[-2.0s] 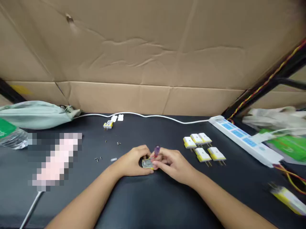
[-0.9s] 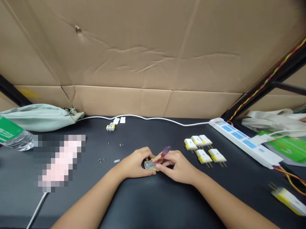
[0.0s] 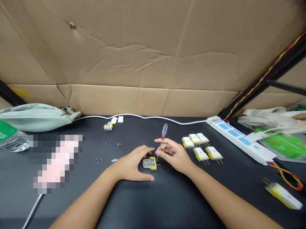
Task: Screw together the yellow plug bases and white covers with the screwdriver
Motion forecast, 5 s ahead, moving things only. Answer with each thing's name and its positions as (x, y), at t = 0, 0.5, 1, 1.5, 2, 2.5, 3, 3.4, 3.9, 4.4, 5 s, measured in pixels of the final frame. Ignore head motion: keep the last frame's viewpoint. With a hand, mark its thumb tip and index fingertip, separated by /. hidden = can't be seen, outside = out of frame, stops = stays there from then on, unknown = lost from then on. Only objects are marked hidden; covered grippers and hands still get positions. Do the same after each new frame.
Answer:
purple-handled screwdriver: (163, 137) (169, 138) (169, 136) (169, 136) (172, 149) (167, 152) (155, 144) (154, 149) (164, 147) (164, 149) (163, 152)
small metal screw: (120, 144) (120, 144) (124, 145) (132, 144) (152, 155) (152, 154) (150, 153) (149, 153) (151, 154) (153, 156) (153, 157)
left hand: (152, 177)/(156, 152) (119, 144)/(122, 145) (124, 144)/(126, 147) (132, 143)/(133, 146) (150, 156)/(150, 157) (150, 154)/(151, 155) (149, 153)/(151, 156) (149, 154)/(151, 157) (149, 153)/(152, 152) (152, 172)/(155, 157) (153, 172)/(157, 159)
right hand: (157, 151)/(155, 143) (160, 147)/(177, 122) (161, 146)/(178, 122) (165, 139)/(176, 122) (167, 154)/(180, 140) (162, 155)/(173, 143) (153, 152)/(154, 139) (153, 153)/(155, 153) (159, 152)/(161, 148) (160, 154)/(161, 151) (160, 156)/(157, 148)

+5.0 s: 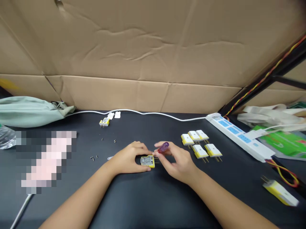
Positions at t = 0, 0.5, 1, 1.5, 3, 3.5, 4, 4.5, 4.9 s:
purple-handled screwdriver: (162, 149) (159, 151) (163, 156) (165, 149) (161, 151) (162, 144) (155, 146) (157, 154) (156, 151)
right hand: (158, 154)/(156, 145) (158, 158)/(161, 141) (157, 157)/(161, 153) (156, 152)/(156, 154) (150, 158)/(157, 158) (150, 154)/(150, 152) (151, 155)/(149, 156) (149, 158)/(154, 161) (148, 156)/(157, 161)

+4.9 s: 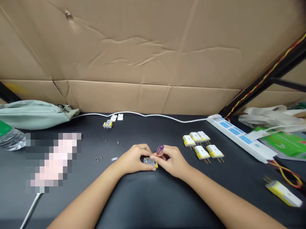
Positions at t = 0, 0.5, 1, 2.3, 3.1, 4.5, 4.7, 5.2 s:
purple-handled screwdriver: (159, 151) (162, 138) (155, 139) stops
white plug cover: (120, 117) (120, 117) (120, 117) (137, 131) (158, 157) (153, 156) stops
left hand: (156, 170)/(157, 161) (158, 168)/(156, 158) (157, 164)/(145, 159) (136, 132)/(140, 129) (145, 169)/(154, 143) (141, 155)/(145, 145) (105, 141)/(103, 136) (105, 143)/(106, 142)
right hand: (151, 157)/(160, 161) (156, 146)/(161, 151) (164, 142)/(161, 143) (165, 142)/(159, 140) (159, 162)/(154, 155) (154, 162)/(153, 159) (155, 162)/(152, 155) (161, 147)/(159, 144)

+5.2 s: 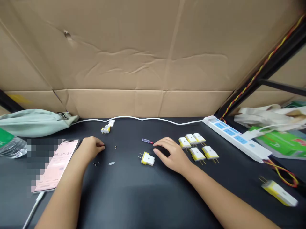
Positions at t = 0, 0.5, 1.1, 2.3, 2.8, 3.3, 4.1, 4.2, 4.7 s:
purple-handled screwdriver: (152, 142) (151, 144) (152, 145) (173, 146) (164, 152) (165, 154) (159, 152) (157, 149) (151, 153)
small metal screw: (104, 146) (110, 140) (150, 157) hidden (149, 159) (149, 160) (149, 159) (149, 159) (149, 163)
left hand: (103, 148)/(105, 147) (111, 140)/(113, 142) (148, 157)/(151, 158) (148, 167)/(153, 162) (148, 167)/(154, 157) (148, 168)/(153, 159) (148, 168)/(152, 157) (148, 167)/(153, 157) (148, 167)/(151, 160)
right hand: (156, 150)/(154, 148) (154, 147)/(152, 148) (154, 147)/(153, 148) (170, 149)/(183, 137) (162, 155)/(170, 143) (163, 158)/(173, 148) (157, 157)/(160, 143) (157, 157)/(159, 141) (150, 157)/(151, 151)

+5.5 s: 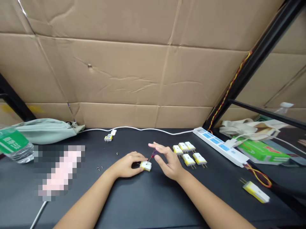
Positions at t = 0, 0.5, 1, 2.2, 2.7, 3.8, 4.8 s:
purple-handled screwdriver: (153, 155) (154, 156) (155, 159) (193, 147) (193, 149) (181, 157) (179, 169)
yellow plug base: (145, 166) (146, 167) (147, 166) (154, 173) (182, 165) hidden hidden
white plug cover: (147, 165) (147, 165) (148, 165) (155, 170) (181, 163) hidden hidden
yellow plug base: (109, 138) (109, 138) (109, 138) (109, 138) (109, 138) (144, 154) (150, 167)
left hand: (144, 169)/(150, 161) (145, 170)/(150, 162) (146, 171)/(152, 162) (147, 179)/(156, 172) (181, 175)/(183, 164) (144, 155)/(145, 149) (118, 165)/(116, 168)
right hand: (156, 157)/(155, 152) (154, 159)/(156, 157) (155, 163)/(156, 161) (190, 145)/(201, 143) (188, 149)/(196, 146) (177, 157)/(179, 157) (176, 167)/(174, 168)

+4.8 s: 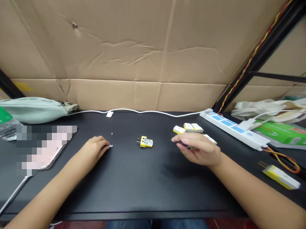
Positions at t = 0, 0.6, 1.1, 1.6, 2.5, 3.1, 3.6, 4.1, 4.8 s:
purple-handled screwdriver: (184, 144) (170, 150) (171, 151) (168, 155) (168, 158) (169, 157) (172, 119) (92, 124) (105, 118)
yellow plug base: (146, 142) (149, 142) (147, 142) (153, 148) (155, 147) (154, 146) (153, 147) (151, 151) (150, 149)
small cable clamp strip: (110, 146) (157, 141) (157, 140) (155, 147) (155, 151) (155, 149) (151, 151) (149, 153) (148, 152)
small metal screw: (94, 146) (94, 146) (94, 146) (94, 146) (94, 146) (94, 146) (94, 146) (94, 146) (100, 138)
left hand: (111, 144)/(110, 148) (157, 143)/(157, 146) (146, 145)/(151, 142) (142, 147)/(159, 149) (153, 156)/(155, 157) (154, 156)/(151, 158) (154, 157)/(151, 159) (151, 158)/(151, 158) (152, 158)/(151, 159)
right hand: (179, 144)/(178, 141) (165, 148)/(157, 144) (164, 146)/(162, 151) (162, 154)/(159, 158) (162, 156)/(156, 158) (162, 153)/(157, 157) (168, 121)/(160, 119) (87, 126)/(90, 129) (100, 118)/(102, 121)

